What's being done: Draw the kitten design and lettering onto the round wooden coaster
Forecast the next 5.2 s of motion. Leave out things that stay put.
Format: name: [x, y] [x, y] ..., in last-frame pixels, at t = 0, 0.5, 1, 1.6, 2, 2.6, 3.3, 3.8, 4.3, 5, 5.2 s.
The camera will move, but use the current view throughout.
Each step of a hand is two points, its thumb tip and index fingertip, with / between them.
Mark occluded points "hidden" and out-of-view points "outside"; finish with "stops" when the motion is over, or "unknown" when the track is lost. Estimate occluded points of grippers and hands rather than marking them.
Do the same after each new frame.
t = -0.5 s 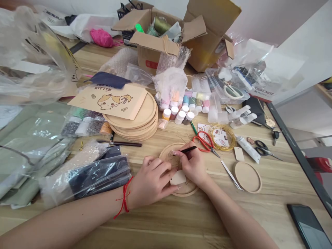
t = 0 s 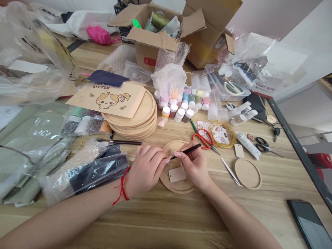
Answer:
left hand: [166, 159]/[165, 160] [166, 159]/[163, 165] [165, 159]/[165, 163] [167, 160]/[166, 160] [178, 183]/[172, 169] [176, 179]/[169, 166] [178, 177]/[170, 155] [178, 175]/[170, 150] [179, 175]/[170, 153] stops

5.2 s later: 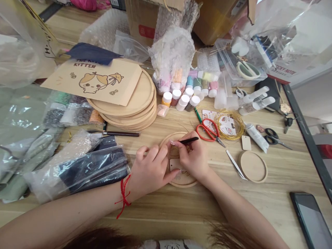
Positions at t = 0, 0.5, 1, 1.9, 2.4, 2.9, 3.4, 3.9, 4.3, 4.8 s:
black tweezers: [186, 141] [186, 141] [191, 138] [186, 140] [187, 141] [186, 142] [186, 142] [186, 142] [193, 138] [183, 164]
small rectangular wooden tag: [177, 165] [177, 165] [177, 165] [181, 166] [181, 166] [181, 166] [178, 164] [178, 165] [179, 168] [175, 133]
left hand: [179, 169]/[171, 147] [179, 169]/[173, 148] [177, 167]/[171, 144] [177, 174]/[177, 166] [177, 173]/[176, 168] [176, 173]/[177, 167] [178, 171]/[170, 157] [178, 172]/[169, 158] [179, 176]/[171, 162] [171, 140]/[161, 130]
right hand: [177, 142]/[180, 143] [176, 141]/[180, 144] [180, 137]/[185, 138] [174, 141]/[179, 143] [175, 142]/[179, 143] [175, 143]/[179, 144] [176, 143]/[179, 145] [176, 143]/[179, 144] [181, 137]/[186, 140] [171, 168]/[172, 169]

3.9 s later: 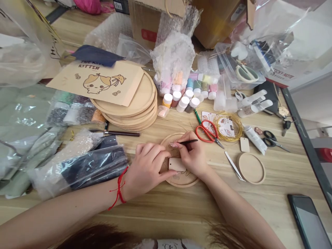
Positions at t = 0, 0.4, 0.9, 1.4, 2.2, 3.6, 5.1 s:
black tweezers: [186, 142] [192, 138] [182, 163] [130, 185] [203, 190] [205, 144] [186, 141]
small rectangular wooden tag: [177, 165] [178, 167] [175, 133] [167, 117] [153, 161] [162, 158] [161, 156]
clear zip bag with dark sheets and tools: [81, 167] [81, 167] [81, 167] [88, 173] [79, 175] stops
left hand: [177, 172]/[169, 158] [178, 176]/[170, 162] [170, 140]/[161, 130] [159, 125]/[154, 115] [155, 164]/[143, 150] [161, 156]/[162, 151] [160, 153]/[160, 149]
right hand: [175, 143]/[178, 145] [180, 138]/[186, 140] [171, 167]/[171, 168] [127, 199]/[125, 175] [198, 190]/[190, 194] [199, 142]/[197, 145] [174, 144]/[178, 145]

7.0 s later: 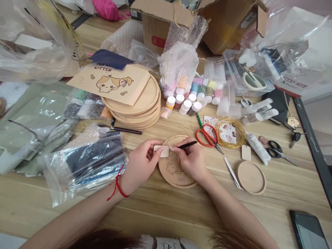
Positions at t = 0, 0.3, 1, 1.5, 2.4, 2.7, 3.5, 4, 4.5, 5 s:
black tweezers: [185, 145] [185, 146] [185, 146] [185, 145] [185, 147] [185, 147] [185, 147] [182, 152] stops
small rectangular wooden tag: [161, 151] [160, 150] [161, 151] [161, 152] [161, 152] [161, 151] [161, 151] [156, 150] [149, 155] [143, 160]
round wooden coaster with kitten drawing: [179, 161] [179, 161] [179, 161] [179, 161] [179, 161] [179, 161] [179, 161] [179, 161] [182, 162] [185, 156]
left hand: [162, 149]/[160, 145] [161, 154]/[157, 138] [163, 159]/[170, 153] [164, 160]/[171, 155] [165, 159]/[170, 153] [164, 159]/[170, 153] [164, 159]/[170, 153] [159, 159]/[165, 154] [166, 183]/[185, 136] [180, 189]/[170, 137]
right hand: [174, 148]/[177, 149] [174, 147]/[177, 148] [174, 147]/[176, 148] [173, 147]/[176, 149] [174, 148]/[176, 148] [174, 148]/[176, 148] [174, 148]/[176, 149] [176, 151]/[173, 154] [175, 151]/[173, 153] [180, 155]/[174, 159]

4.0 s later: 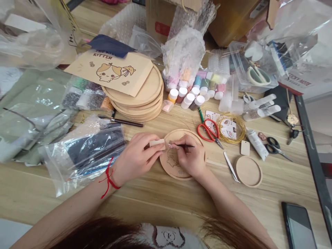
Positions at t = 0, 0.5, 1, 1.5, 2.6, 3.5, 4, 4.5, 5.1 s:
black tweezers: [183, 145] [184, 145] [184, 146] [185, 148] [186, 147] [186, 147] [186, 147] [184, 149] [177, 151]
small rectangular wooden tag: [157, 143] [151, 148] [144, 152] hidden [157, 156] [165, 149] stops
left hand: [160, 151]/[166, 147] [166, 175]/[187, 129] [180, 181]/[172, 130] [166, 167]/[166, 146] [154, 164]/[162, 154] [163, 157]/[167, 152] [164, 162]/[170, 156] [165, 164]/[172, 155] [163, 162]/[171, 156]

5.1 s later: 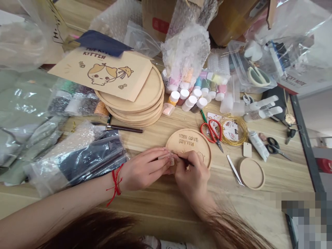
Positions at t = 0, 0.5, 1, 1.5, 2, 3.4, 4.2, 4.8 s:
black tweezers: [182, 158] [185, 158] [230, 175] [216, 151] [183, 122] [216, 145] [211, 150] [207, 151]
small rectangular wooden tag: [169, 158] [168, 161] [164, 153] [162, 182] [170, 214] [190, 165] stops
round wooden coaster with kitten drawing: [188, 154] [188, 154] [188, 154] [185, 156] [177, 147] stops
left hand: [167, 171]/[176, 164] [167, 171]/[176, 166] [167, 157]/[170, 145] [172, 176]/[167, 151] [172, 210]/[167, 179] [187, 176]/[195, 172] [188, 177]/[195, 175] [189, 177]/[194, 174]
right hand: [182, 155]/[177, 159] [176, 154]/[178, 156] [214, 164]/[220, 166] [203, 146]/[206, 147] [171, 132]/[176, 127] [206, 148]/[208, 146] [199, 156]/[202, 153] [201, 153]/[201, 151]

